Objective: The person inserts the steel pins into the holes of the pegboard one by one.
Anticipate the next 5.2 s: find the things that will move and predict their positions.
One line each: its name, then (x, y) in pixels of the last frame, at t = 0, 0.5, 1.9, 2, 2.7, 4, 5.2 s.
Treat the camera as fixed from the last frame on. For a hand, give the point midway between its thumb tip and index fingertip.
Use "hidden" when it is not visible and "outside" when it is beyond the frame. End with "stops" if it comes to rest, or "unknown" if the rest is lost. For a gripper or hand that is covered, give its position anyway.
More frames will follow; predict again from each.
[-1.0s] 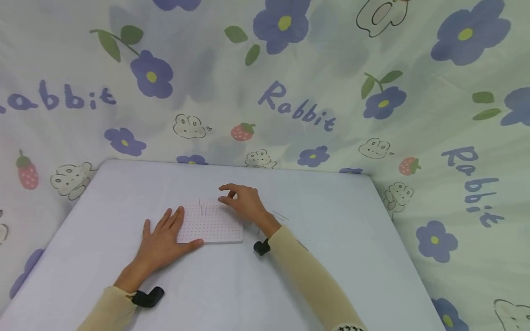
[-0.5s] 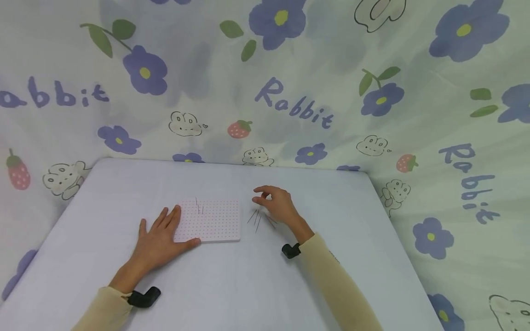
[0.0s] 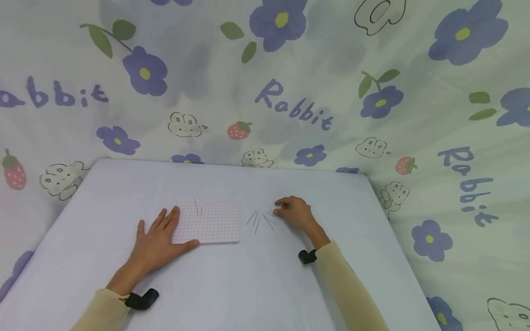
thin steel pin: (276, 215) (276, 215) (275, 213) (275, 213) (275, 213) (233, 207) (191, 222)
right hand: (265, 208) (267, 211) (268, 214) (268, 214) (270, 215) (227, 210) (182, 224)

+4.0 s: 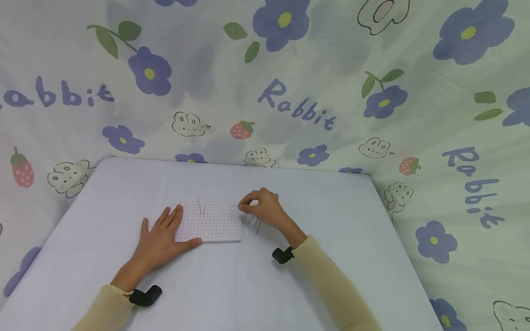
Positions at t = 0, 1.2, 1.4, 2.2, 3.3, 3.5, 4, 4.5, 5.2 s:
thin steel pin: (235, 206) (194, 220) (192, 221) (187, 221) stops
right hand: (230, 208) (185, 222) (182, 222) (177, 221) (176, 223) (176, 223) (182, 224) (229, 219) (267, 217)

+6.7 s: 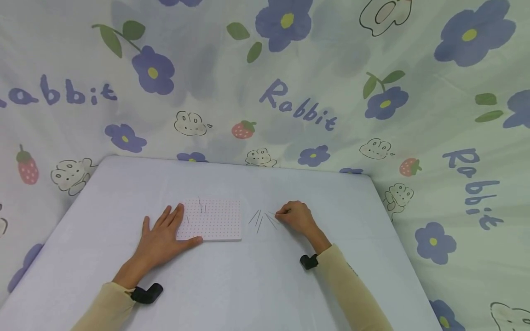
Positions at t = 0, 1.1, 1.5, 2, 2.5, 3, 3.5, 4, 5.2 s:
thin steel pin: (274, 215) (274, 215) (274, 214) (273, 215) (264, 197) (243, 195) (233, 192) (229, 192) (209, 193)
right hand: (267, 217) (268, 217) (267, 217) (268, 216) (257, 200) (235, 197) (224, 195) (219, 196) (199, 195)

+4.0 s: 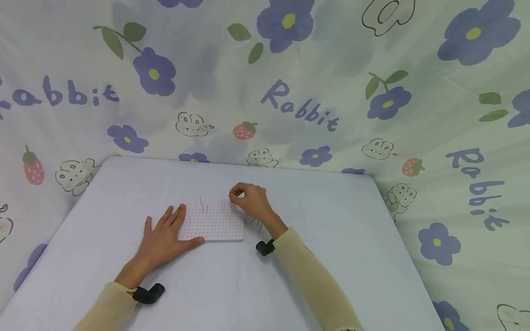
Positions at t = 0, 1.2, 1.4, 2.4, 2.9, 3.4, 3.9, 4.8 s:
thin steel pin: (230, 193) (211, 194) (208, 194) (203, 196) stops
right hand: (220, 196) (201, 196) (199, 196) (193, 198) (192, 198) (200, 198) (233, 198) (265, 219)

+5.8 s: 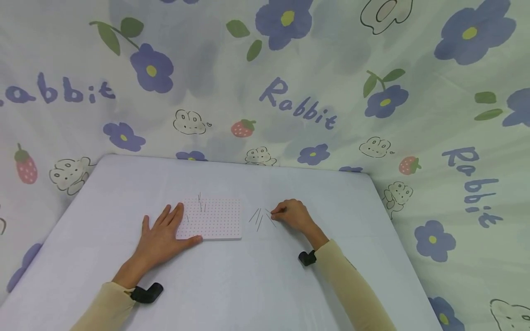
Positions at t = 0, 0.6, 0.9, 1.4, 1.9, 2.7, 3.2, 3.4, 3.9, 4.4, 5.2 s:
thin steel pin: (271, 216) (270, 215) (269, 215) (269, 215) (259, 202) (227, 194) (220, 193) (216, 194) (209, 196) (204, 198) (201, 199)
right hand: (263, 217) (263, 217) (263, 217) (263, 216) (253, 204) (219, 197) (211, 196) (205, 196) (199, 197) (193, 199) (191, 201)

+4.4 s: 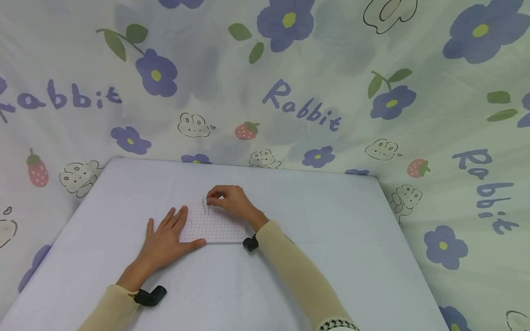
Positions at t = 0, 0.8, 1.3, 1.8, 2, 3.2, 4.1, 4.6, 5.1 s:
right hand: (196, 201) (194, 203) (196, 205) (202, 200) (212, 196) (258, 216) (263, 227) stops

